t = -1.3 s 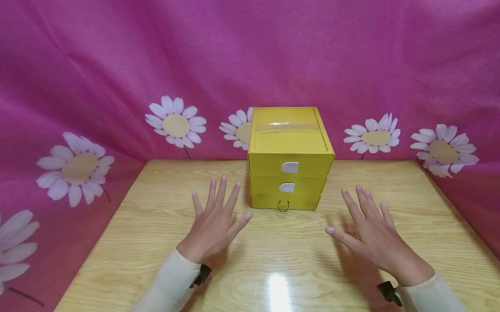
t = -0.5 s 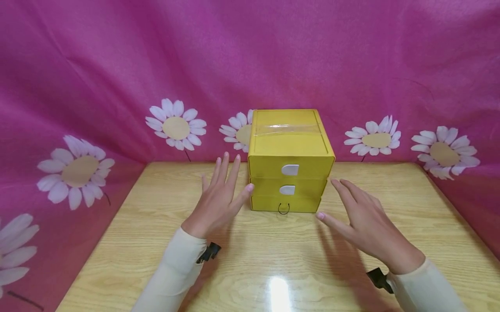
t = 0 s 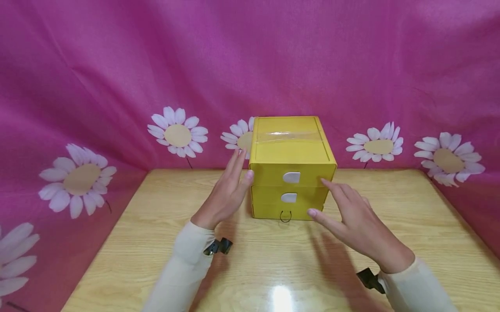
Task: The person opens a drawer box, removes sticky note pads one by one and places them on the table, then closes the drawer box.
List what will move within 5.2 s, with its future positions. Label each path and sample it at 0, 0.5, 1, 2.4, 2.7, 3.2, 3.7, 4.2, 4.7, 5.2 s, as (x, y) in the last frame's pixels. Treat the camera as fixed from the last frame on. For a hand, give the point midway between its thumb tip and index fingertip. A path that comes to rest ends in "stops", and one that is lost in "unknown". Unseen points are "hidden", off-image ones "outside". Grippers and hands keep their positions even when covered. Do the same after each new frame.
left hand: (252, 159) (257, 150) (258, 149) (259, 149) (259, 149) (261, 150) (264, 157) stops
right hand: (316, 193) (306, 186) (299, 183) (299, 178) (299, 178) (301, 177) (302, 178) (303, 179) (304, 181) (304, 186)

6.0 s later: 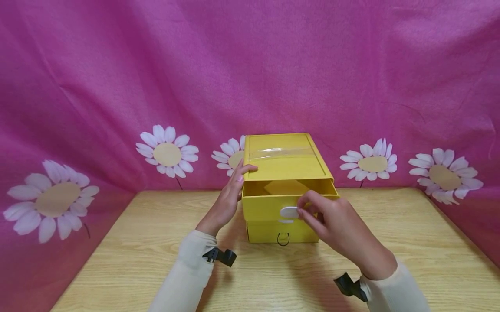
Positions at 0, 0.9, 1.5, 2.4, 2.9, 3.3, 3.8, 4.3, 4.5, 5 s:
yellow drawer with white handle: (289, 202) (290, 209) (291, 215) (292, 220) (292, 224) stops
right hand: (299, 211) (302, 222) (304, 229) (304, 239) (306, 245) (307, 247) (305, 246) (301, 236) (302, 232) (301, 224)

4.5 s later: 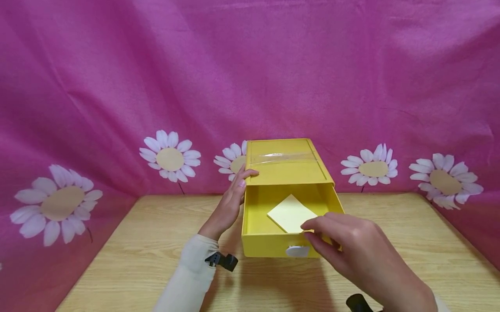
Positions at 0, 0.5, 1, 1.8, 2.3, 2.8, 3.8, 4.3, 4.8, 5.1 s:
pale yellow sticky note pad: (292, 214) (292, 214) (292, 214) (292, 214) (289, 214) (289, 211) (291, 212) (292, 210) (295, 203) (299, 204)
right hand: (305, 235) (303, 228) (300, 220) (294, 221) (289, 221) (290, 218) (296, 219) (295, 215) (300, 209) (302, 209)

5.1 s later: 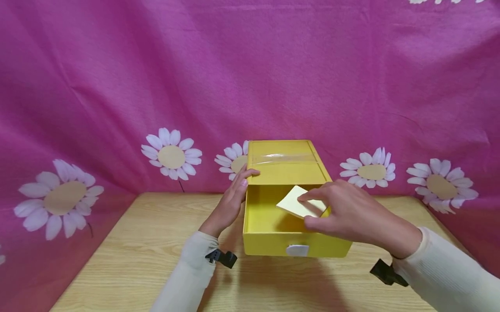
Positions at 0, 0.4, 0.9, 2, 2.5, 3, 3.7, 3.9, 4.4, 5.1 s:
pale yellow sticky note pad: (301, 204) (303, 207) (312, 208) (327, 203) (343, 198) (355, 192) (364, 193) (368, 195) (370, 202) (372, 213)
right hand: (303, 209) (306, 212) (315, 214) (329, 209) (343, 202) (352, 196) (360, 195) (362, 197) (363, 203) (364, 214)

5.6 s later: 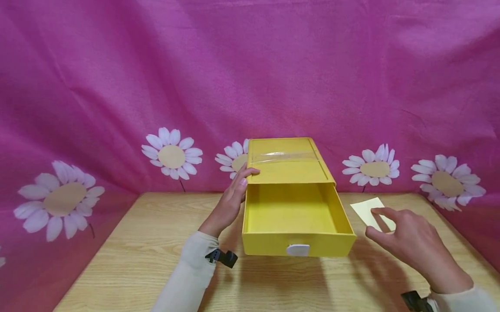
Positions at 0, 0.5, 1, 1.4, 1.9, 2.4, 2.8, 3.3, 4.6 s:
pale yellow sticky note pad: (374, 215) (374, 217) (371, 219) (374, 220) (378, 222) (383, 225) (386, 228) (387, 231) (390, 241)
right hand: (367, 217) (367, 219) (364, 223) (368, 222) (372, 223) (379, 227) (383, 230) (385, 237) (387, 247)

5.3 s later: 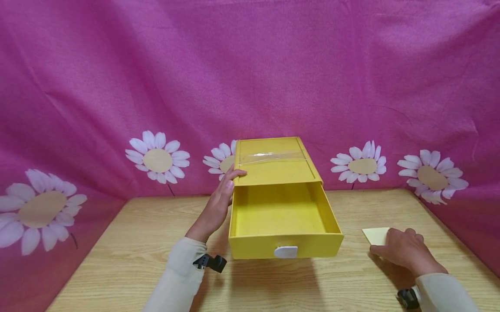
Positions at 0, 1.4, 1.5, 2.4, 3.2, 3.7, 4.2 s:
right hand: (377, 246) (378, 242) (378, 242) (377, 234) (374, 224) (370, 220) (366, 214)

